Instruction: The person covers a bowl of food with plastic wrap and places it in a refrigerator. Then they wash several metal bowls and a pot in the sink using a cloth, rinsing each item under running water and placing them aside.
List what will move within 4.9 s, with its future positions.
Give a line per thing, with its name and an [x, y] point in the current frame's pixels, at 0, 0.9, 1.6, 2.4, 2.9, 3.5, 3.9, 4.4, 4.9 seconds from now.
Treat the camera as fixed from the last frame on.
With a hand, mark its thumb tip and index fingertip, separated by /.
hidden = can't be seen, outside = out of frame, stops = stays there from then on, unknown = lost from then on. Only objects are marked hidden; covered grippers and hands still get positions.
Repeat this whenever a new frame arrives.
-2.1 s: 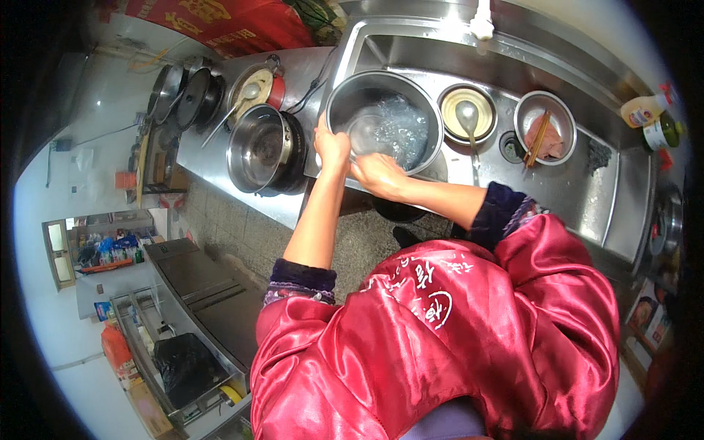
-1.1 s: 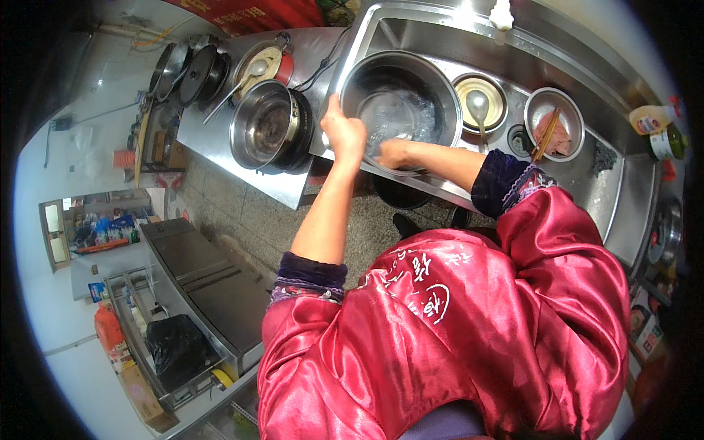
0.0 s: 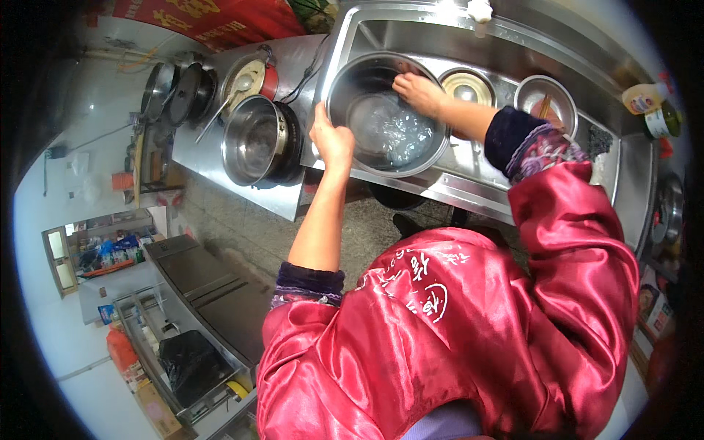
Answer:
large dark metal pot: [387, 114] [388, 116] [391, 113] [380, 109] [387, 106] [410, 113] [412, 119] stops
left hand: [333, 129]/[326, 102] [334, 130]/[326, 106] [339, 124]/[334, 97] [326, 117]/[324, 97] [338, 121]/[330, 93] [356, 139]/[344, 105] stops
right hand: [417, 107]/[416, 97] [425, 141]/[421, 133] [417, 140]/[418, 138] [372, 161]/[384, 160] [395, 160]/[400, 160] [374, 121]/[370, 108] [380, 121]/[372, 106] [371, 136]/[364, 127] [369, 124]/[368, 119]

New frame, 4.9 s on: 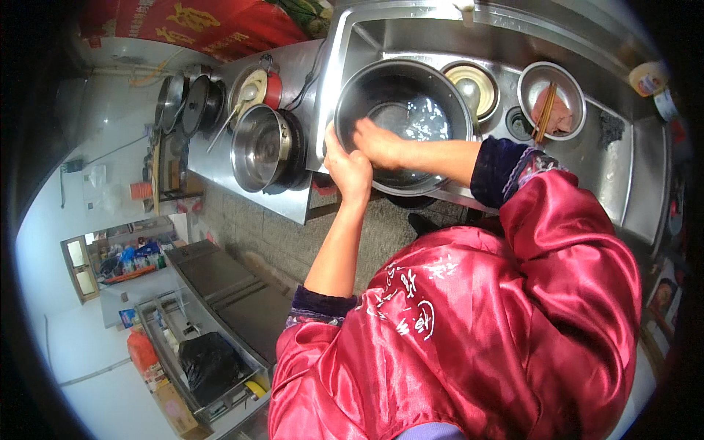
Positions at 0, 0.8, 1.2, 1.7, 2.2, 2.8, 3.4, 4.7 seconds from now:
large dark metal pot: [403, 125] [406, 123] [388, 131] [387, 143] stops
left hand: [349, 154]/[336, 119] [353, 153]/[340, 117] [337, 158]/[322, 135] [343, 169]/[328, 146] [355, 168]/[338, 150] [357, 168]/[339, 152] [350, 170]/[332, 155] [351, 163]/[335, 150]
right hand: [367, 131]/[367, 125] [374, 138]/[369, 119] [387, 132]/[380, 122] [392, 140]/[392, 131] [418, 151]/[420, 147] [397, 155]/[397, 146] [399, 173]/[384, 158] [387, 187]/[396, 185]

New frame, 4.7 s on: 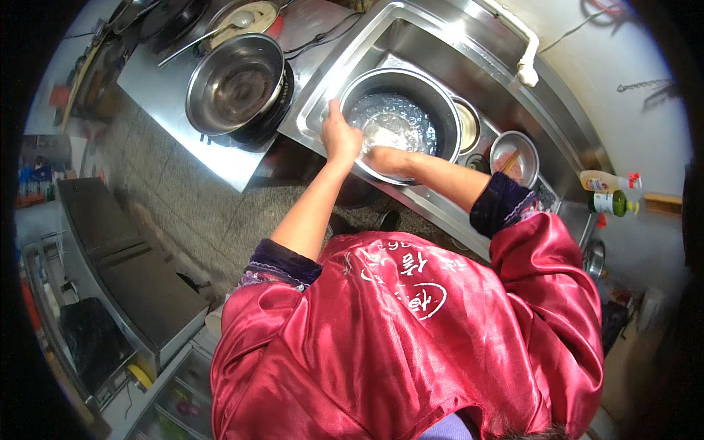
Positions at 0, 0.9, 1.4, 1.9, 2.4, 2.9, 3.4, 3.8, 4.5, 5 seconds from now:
large dark metal pot: [399, 126] [399, 109] [415, 111] [384, 104] [376, 115] [375, 115] stops
left hand: [349, 126]/[340, 106] [343, 101]/[347, 71] [357, 100]/[363, 68] [325, 101]/[330, 72] [317, 112]/[319, 91] [318, 113]/[318, 91] [319, 116]/[317, 94] [317, 114]/[315, 92] [318, 125]/[313, 99] [317, 124]/[312, 99]
right hand: [369, 164]/[372, 167] [399, 175]/[401, 166] [396, 133]/[399, 129] [366, 160]/[364, 153] [350, 167]/[354, 155] [358, 170]/[361, 165] [352, 171]/[354, 168] [357, 171]/[361, 166] [373, 175]/[376, 172] [384, 175]/[389, 170]

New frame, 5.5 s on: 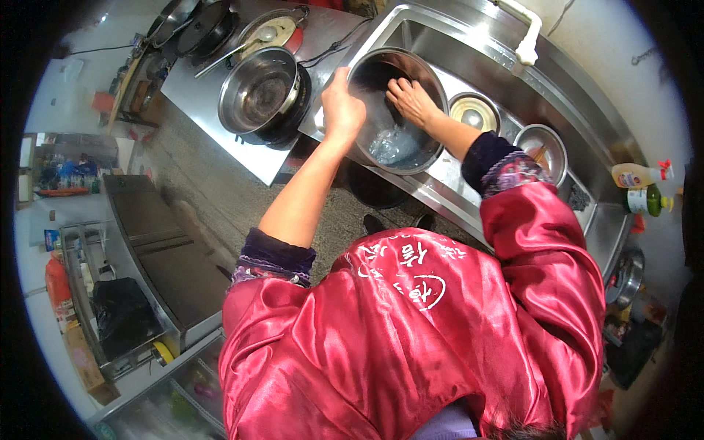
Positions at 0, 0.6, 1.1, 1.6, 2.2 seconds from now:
left hand: [344, 95]/[349, 67] [338, 92]/[339, 70] [340, 101]/[344, 68] [342, 103]/[346, 70] [336, 104]/[336, 80]
right hand: [398, 101]/[395, 94] [355, 131]/[356, 139] [354, 151]/[359, 146] [421, 100]/[424, 94] [360, 146]/[364, 151]

